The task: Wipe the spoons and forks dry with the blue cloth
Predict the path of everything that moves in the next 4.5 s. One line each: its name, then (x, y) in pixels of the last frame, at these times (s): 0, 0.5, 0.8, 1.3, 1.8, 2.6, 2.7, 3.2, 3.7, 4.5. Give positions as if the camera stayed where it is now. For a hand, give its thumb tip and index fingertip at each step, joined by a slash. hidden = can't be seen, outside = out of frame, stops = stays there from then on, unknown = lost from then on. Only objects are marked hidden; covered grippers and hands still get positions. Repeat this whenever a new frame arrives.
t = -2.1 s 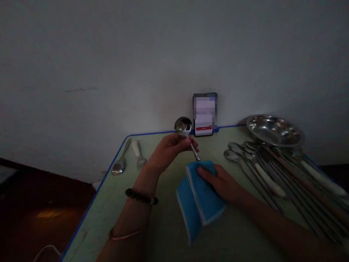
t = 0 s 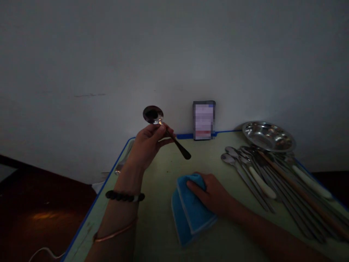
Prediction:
round steel spoon: (168, 133) (184, 155) (200, 181) (232, 189) (229, 184) (240, 180) (240, 179) (245, 178) (242, 178) (239, 179)
blue cloth: (192, 207) (188, 205) (195, 190) (195, 190) (195, 190) (195, 190) (195, 190) (195, 190) (195, 190) (177, 182)
left hand: (166, 127)/(168, 129) (181, 141)/(180, 145) (201, 165)/(200, 168) (237, 174)/(216, 148) (230, 177)/(224, 160) (239, 176)/(227, 156) (240, 176)/(227, 156) (238, 176)/(227, 155) (183, 183)/(183, 170) (142, 171)/(155, 160)
right hand: (188, 183)/(190, 188) (190, 168)/(190, 160) (216, 166)/(206, 162) (249, 168)/(242, 164) (242, 169)/(234, 158) (252, 162)/(242, 154) (252, 163)/(241, 154) (249, 164)/(242, 156) (218, 183)/(215, 168) (196, 175)/(186, 166)

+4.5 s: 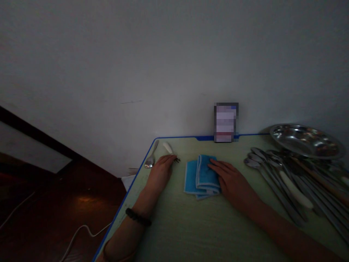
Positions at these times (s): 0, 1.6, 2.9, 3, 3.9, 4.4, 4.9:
blue cloth: (202, 177) hidden (231, 174) (232, 174) (230, 180) (231, 160) (230, 166)
small white-handled fork: (171, 151) (213, 176) (210, 174) (210, 174) (211, 181) (207, 169) (211, 173)
left hand: (168, 166)/(178, 157) (217, 184)/(210, 176) (212, 181)/(209, 176) (212, 180)/(209, 176) (216, 187)/(213, 183) (211, 178)/(209, 185) (215, 183)/(214, 186)

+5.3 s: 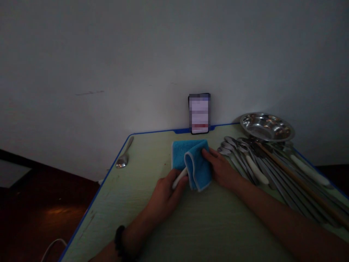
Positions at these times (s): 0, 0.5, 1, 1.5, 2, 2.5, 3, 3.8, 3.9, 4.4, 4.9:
blue cloth: (194, 163) (190, 167) (193, 170) (194, 170) (195, 168) (197, 161) (193, 171) (197, 174) (197, 173) (192, 148) (199, 120)
small white-handled fork: (183, 174) (182, 172) (186, 177) (186, 176) (186, 176) (180, 159) (187, 172) (189, 173) (189, 173) (186, 152) (187, 128)
left hand: (186, 178)/(187, 180) (185, 178)/(189, 176) (189, 181)/(192, 178) (189, 182)/(190, 187) (189, 183)/(189, 189) (178, 172)/(180, 182) (188, 182)/(188, 185) (189, 183)/(189, 184) (189, 184)/(189, 184) (190, 156)/(189, 172) (189, 131)/(187, 144)
right hand: (203, 150)/(195, 147) (196, 162)/(190, 156) (197, 156)/(196, 161) (196, 157)/(196, 159) (199, 153)/(199, 160) (207, 145)/(198, 147) (194, 161)/(194, 165) (196, 161)/(195, 163) (196, 160)/(195, 161) (190, 134)/(195, 143) (197, 110)/(195, 110)

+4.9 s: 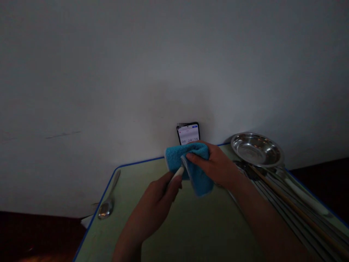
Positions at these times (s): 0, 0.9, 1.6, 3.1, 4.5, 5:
blue cloth: (191, 164) (187, 169) (191, 171) (180, 162) (184, 168) (180, 169)
small white-handled fork: (179, 172) (173, 176) (176, 179) (181, 172) (178, 182) (179, 179)
left hand: (182, 179)/(181, 192) (179, 180)/(171, 199) (181, 181)/(174, 201) (186, 173)/(184, 194) (185, 180)/(182, 204) (186, 180)/(182, 202)
right hand: (188, 154)/(186, 151) (182, 162)/(183, 154) (183, 165)/(187, 161) (184, 154)/(184, 158) (188, 151)/(188, 161) (184, 154)/(184, 159)

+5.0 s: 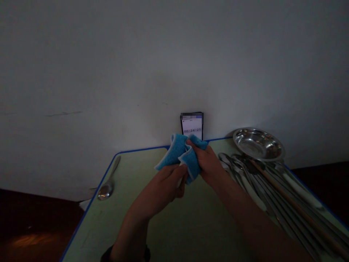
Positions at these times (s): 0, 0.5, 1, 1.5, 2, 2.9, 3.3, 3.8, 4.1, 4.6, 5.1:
blue cloth: (182, 155) (191, 158) (194, 164) (192, 165) (193, 163) (196, 164) (199, 168) (197, 168) (200, 173) (202, 176) (200, 173)
small white-handled fork: (182, 163) (182, 160) (178, 160) (178, 167) (175, 167) (172, 170) (172, 172) (171, 173) (173, 175) (173, 178) (171, 193)
left hand: (188, 165)/(184, 185) (185, 165)/(177, 186) (178, 167)/(166, 188) (180, 171)/(170, 193) (178, 170)/(167, 192) (176, 173)/(161, 194) (171, 177)/(155, 198) (171, 177)/(156, 198) (176, 178)/(165, 198) (172, 183)/(159, 205) (178, 180)/(177, 186)
right hand: (188, 140)/(187, 147) (191, 144)/(190, 149) (191, 159)/(186, 154) (187, 154)/(187, 155) (187, 152)/(186, 159) (188, 154)/(190, 158) (197, 151)/(196, 155) (194, 161)/(192, 158) (191, 165)/(197, 168) (196, 166)/(199, 169) (189, 171)/(189, 167)

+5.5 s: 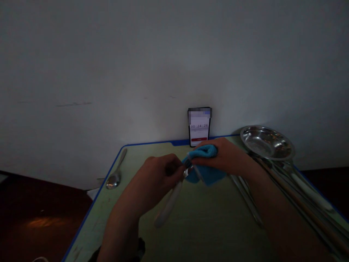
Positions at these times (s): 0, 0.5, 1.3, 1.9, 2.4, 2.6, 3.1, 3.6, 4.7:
blue cloth: (203, 164) (204, 163) (199, 179) (192, 203) (206, 185) (215, 214) (202, 225) (230, 172) (218, 190)
small white-handled fork: (176, 191) (182, 182) (180, 171) (179, 171) (177, 172) (180, 174) (179, 175) (175, 172) (195, 172)
left hand: (186, 170)/(183, 175) (183, 165)/(183, 163) (175, 157)/(171, 163) (177, 157)/(171, 163) (173, 156)/(166, 162) (175, 157)/(169, 163) (176, 159)/(168, 165) (168, 157)/(169, 147) (193, 167)/(189, 176)
right hand: (193, 163)/(192, 156) (195, 151)/(204, 161) (196, 144)/(187, 163) (191, 194)/(176, 164) (206, 170)/(206, 165) (209, 184)/(203, 184) (216, 201)/(207, 191) (227, 158)/(231, 161) (202, 177)/(209, 179)

